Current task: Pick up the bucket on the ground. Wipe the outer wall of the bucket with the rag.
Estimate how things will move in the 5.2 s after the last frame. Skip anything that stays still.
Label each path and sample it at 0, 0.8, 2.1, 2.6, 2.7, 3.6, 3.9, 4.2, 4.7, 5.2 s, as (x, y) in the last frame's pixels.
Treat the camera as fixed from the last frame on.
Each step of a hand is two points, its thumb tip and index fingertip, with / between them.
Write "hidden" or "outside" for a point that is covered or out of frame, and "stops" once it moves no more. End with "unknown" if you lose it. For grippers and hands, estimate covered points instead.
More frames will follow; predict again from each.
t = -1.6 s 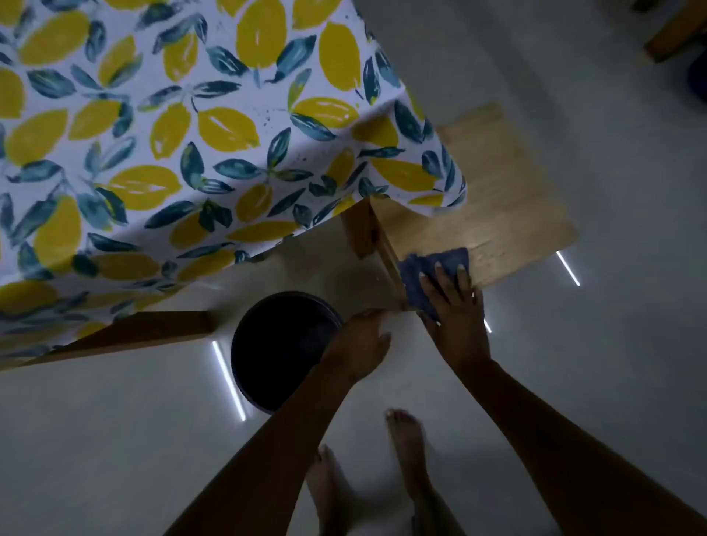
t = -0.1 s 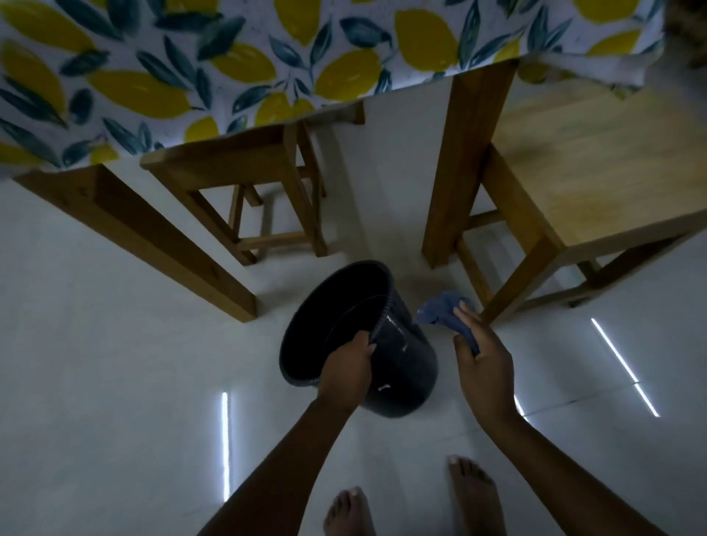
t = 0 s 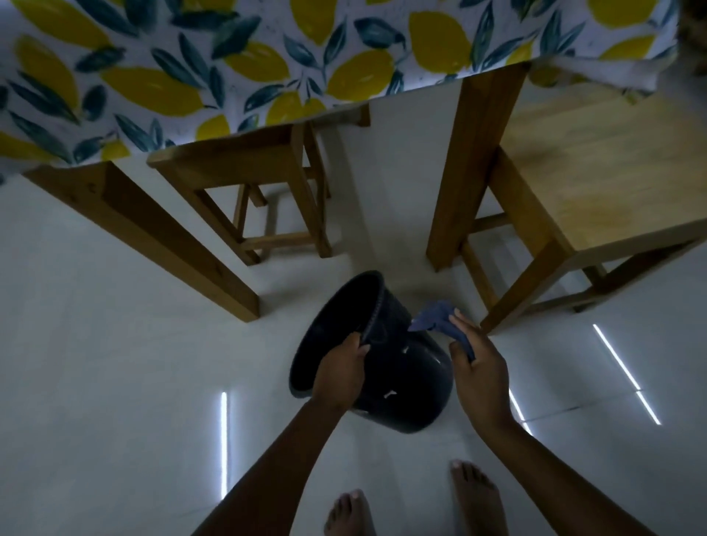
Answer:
blue rag: (440, 320) (402, 343) (394, 342) (407, 349) (414, 362) (393, 343) (400, 367) (416, 359) (399, 353) (395, 347)
black plastic bucket: (373, 354) (368, 375) (378, 372) (379, 376) (376, 375) (377, 376) (373, 373) (381, 368) (379, 369) (377, 377)
left hand: (364, 342)/(361, 345) (341, 340)/(338, 348) (360, 320)/(350, 320) (361, 327)/(348, 305) (359, 328)/(346, 306) (361, 327)/(350, 313) (355, 333)/(346, 323) (367, 317)/(356, 307) (366, 317)/(353, 314) (355, 324)/(348, 323)
right hand: (452, 344)/(455, 314) (405, 361)/(399, 339) (394, 353)/(384, 327) (403, 359)/(399, 328) (403, 389)/(396, 354) (391, 345)/(385, 323) (391, 397)/(380, 362) (409, 381)/(400, 347) (395, 373)/(381, 338) (395, 353)/(389, 327)

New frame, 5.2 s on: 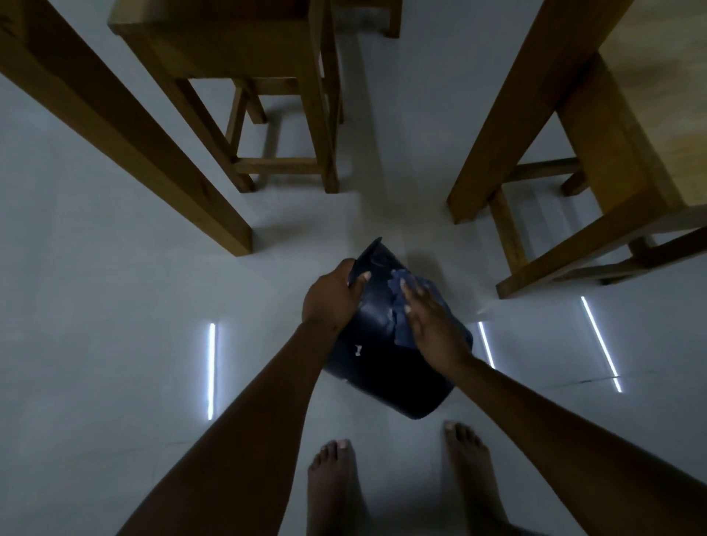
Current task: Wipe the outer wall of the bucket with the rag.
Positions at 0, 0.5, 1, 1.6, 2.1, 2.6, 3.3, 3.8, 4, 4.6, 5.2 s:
blue rag: (409, 303) (417, 321) (401, 301) (409, 308) (421, 316) (408, 296) (408, 320) (412, 306) (426, 330) (420, 307) (411, 320)
black plastic bucket: (389, 336) (386, 332) (386, 334) (386, 337) (393, 330) (393, 335) (386, 355) (390, 345) (391, 340) (396, 334) (399, 332)
left hand: (367, 271)/(358, 270) (368, 267)/(359, 268) (369, 266)/(361, 268) (356, 295)/(350, 295) (376, 263)/(374, 250) (379, 262)/(378, 253) (378, 270)/(379, 272) (381, 271)/(375, 270) (369, 283)/(362, 294) (386, 266)/(377, 272) (384, 264)/(375, 275)
right hand: (409, 309)/(404, 280) (406, 345)/(394, 307) (398, 310)/(388, 279) (405, 316)/(397, 286) (405, 350)/(391, 311) (411, 302)/(409, 271) (395, 342)/(388, 306) (405, 328)/(409, 285) (419, 357)/(403, 314) (416, 325)/(409, 287) (395, 356)/(382, 319)

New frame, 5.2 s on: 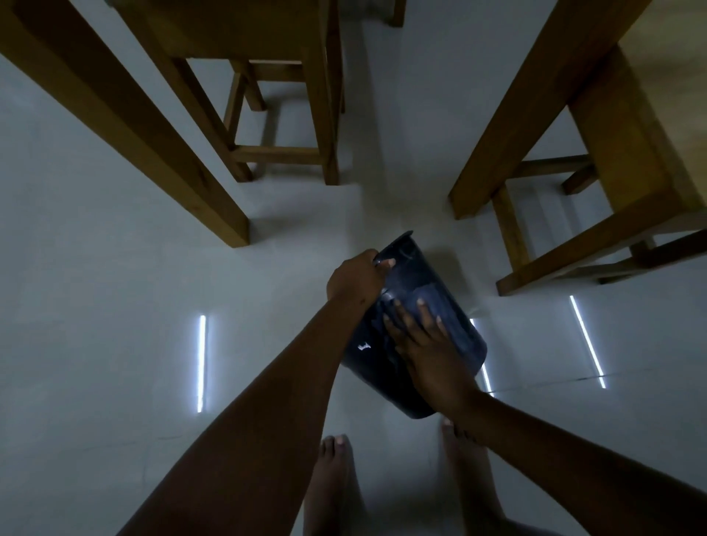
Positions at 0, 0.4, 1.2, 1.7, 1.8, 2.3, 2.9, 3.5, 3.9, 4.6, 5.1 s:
blue rag: (415, 316) (423, 318) (415, 315) (424, 301) (433, 291) (427, 314) (419, 295) (428, 301) (428, 301) (421, 294) (434, 307)
left hand: (389, 258)/(379, 269) (375, 273)/(365, 286) (380, 260)/(370, 272) (387, 266)/(385, 262) (374, 281)/(371, 277) (380, 261)/(372, 262) (393, 255)/(385, 250) (386, 257)/(381, 260) stops
right hand: (398, 352)/(386, 314) (410, 334)/(406, 298) (393, 356)/(375, 323) (417, 313)/(410, 279) (428, 297)/(428, 265) (419, 328)/(414, 294) (415, 314)/(408, 276) (423, 312)/(422, 280) (421, 314)/(420, 281) (414, 303)/(413, 271) (432, 318)/(437, 281)

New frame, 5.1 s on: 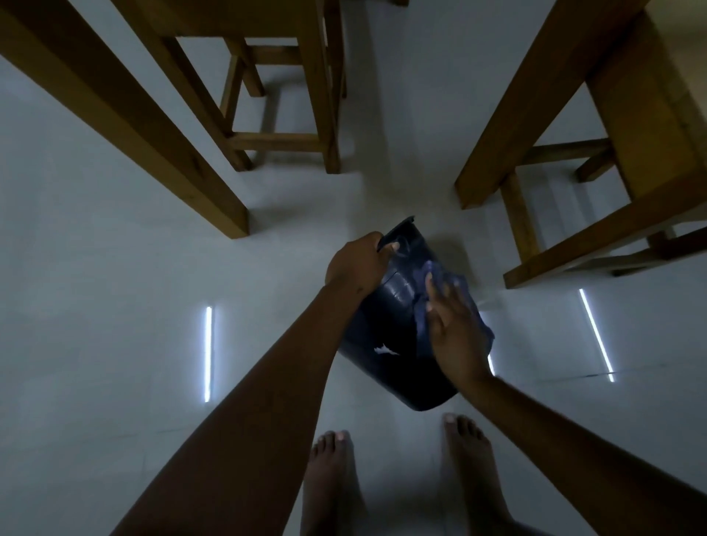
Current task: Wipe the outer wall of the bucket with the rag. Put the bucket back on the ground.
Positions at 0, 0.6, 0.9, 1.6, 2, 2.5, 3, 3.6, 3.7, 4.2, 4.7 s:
blue rag: (437, 301) (416, 295) (427, 312) (418, 300) (403, 299) (407, 304) (403, 310) (439, 306) (453, 303) (488, 323) (535, 316)
black plastic bucket: (402, 318) (396, 320) (389, 327) (385, 328) (384, 330) (382, 333) (376, 335) (382, 331) (378, 312) (382, 272) (386, 296)
left hand: (388, 242)/(383, 249) (389, 255)/(378, 256) (381, 259)/(367, 269) (388, 248)/(374, 257) (385, 248)/(370, 259) (380, 254)/(368, 264) (370, 261)/(358, 268) (382, 306)/(375, 285) (390, 309)/(387, 286) (381, 351)/(406, 334) (445, 341)/(442, 316)
right hand: (435, 311)/(440, 273) (408, 304)/(402, 270) (424, 312)/(428, 277) (407, 313)/(400, 279) (395, 325)/(377, 293) (387, 325)/(383, 289) (390, 332)/(379, 296) (449, 289)/(441, 267) (464, 283)/(456, 259) (505, 306)/(504, 275) (553, 298)/(555, 260)

